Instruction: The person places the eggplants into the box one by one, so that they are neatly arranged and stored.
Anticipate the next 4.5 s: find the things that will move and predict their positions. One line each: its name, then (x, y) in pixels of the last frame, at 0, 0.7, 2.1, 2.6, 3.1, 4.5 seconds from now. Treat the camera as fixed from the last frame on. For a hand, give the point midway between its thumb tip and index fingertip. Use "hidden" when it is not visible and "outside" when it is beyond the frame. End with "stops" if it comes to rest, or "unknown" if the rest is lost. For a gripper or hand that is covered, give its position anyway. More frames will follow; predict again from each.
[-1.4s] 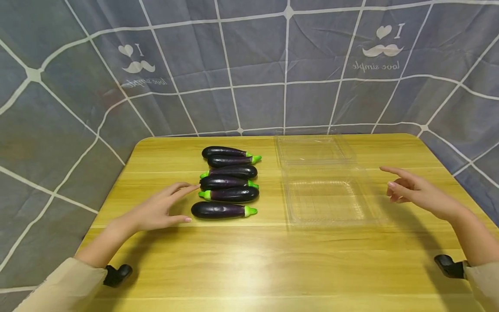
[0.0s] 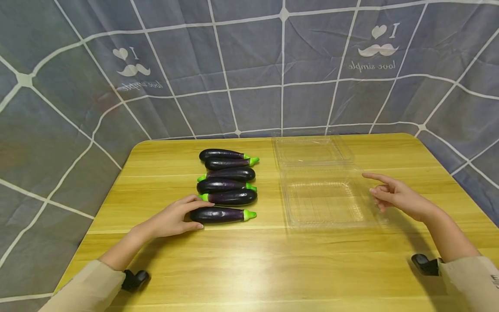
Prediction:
dark purple eggplant with green stem: (221, 215) (223, 213) (233, 199) (238, 193) (250, 187) (304, 180)
left hand: (206, 217) (206, 215) (215, 202) (219, 195) (233, 189) (289, 181)

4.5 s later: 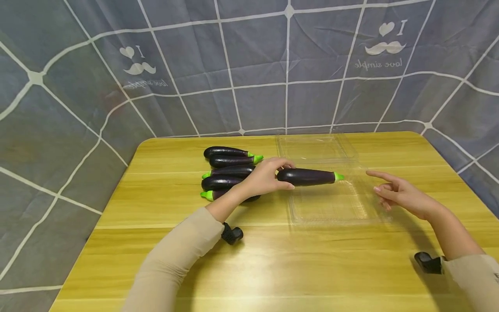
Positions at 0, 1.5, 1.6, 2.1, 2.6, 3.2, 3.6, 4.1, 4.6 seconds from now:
dark purple eggplant with green stem: (309, 177) (326, 179) (326, 179) (327, 180) (326, 180) (321, 182) stops
left hand: (293, 179) (316, 179) (316, 180) (315, 182) (313, 182) (314, 178) (304, 173) (266, 177) (226, 186)

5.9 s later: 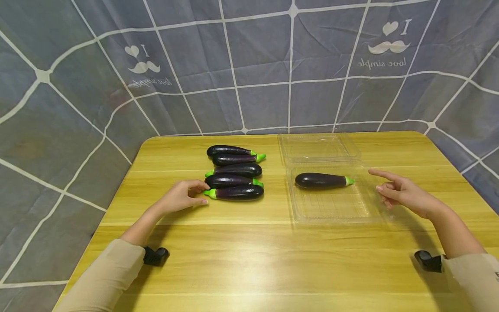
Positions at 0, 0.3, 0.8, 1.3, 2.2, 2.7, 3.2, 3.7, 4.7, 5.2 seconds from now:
dark purple eggplant with green stem: (235, 193) (235, 193) (236, 194) (236, 197) (237, 195) (238, 193) (238, 184) (243, 179) (272, 175) (284, 182)
left hand: (206, 196) (208, 197) (212, 200) (216, 202) (215, 200) (214, 196) (214, 188) (217, 183) (245, 178) (259, 183)

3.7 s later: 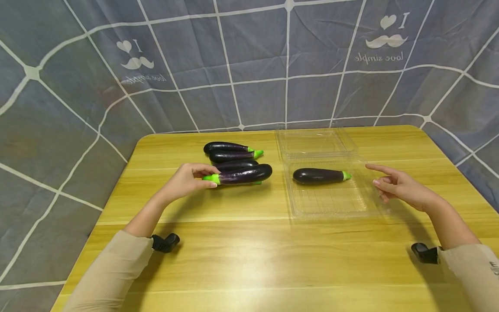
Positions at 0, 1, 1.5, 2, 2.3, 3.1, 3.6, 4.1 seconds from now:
dark purple eggplant with green stem: (241, 176) (270, 172) (282, 178) (299, 180) (304, 180) (317, 183) (323, 183) (331, 186)
left hand: (215, 180) (243, 175) (257, 180) (273, 182) (279, 181) (297, 184) (304, 185) (312, 188)

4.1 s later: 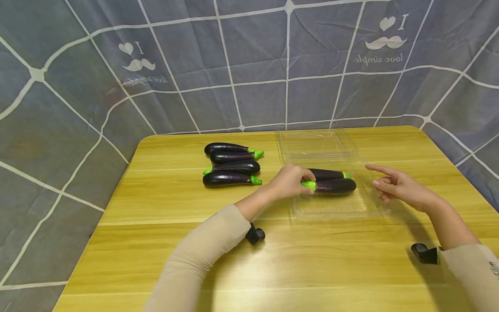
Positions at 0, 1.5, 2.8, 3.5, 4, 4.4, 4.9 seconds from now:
left hand: (312, 188) (315, 188) (314, 181) (294, 176) (268, 170) (250, 172) (226, 170)

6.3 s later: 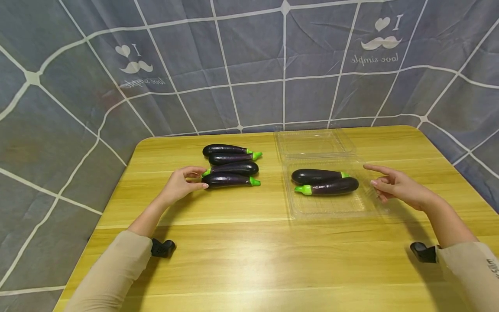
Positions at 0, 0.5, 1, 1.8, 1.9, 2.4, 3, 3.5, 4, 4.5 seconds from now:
left hand: (204, 178) (206, 179) (206, 179) (209, 182) (209, 182) (212, 183) (213, 183) (212, 182) (212, 180) (215, 179)

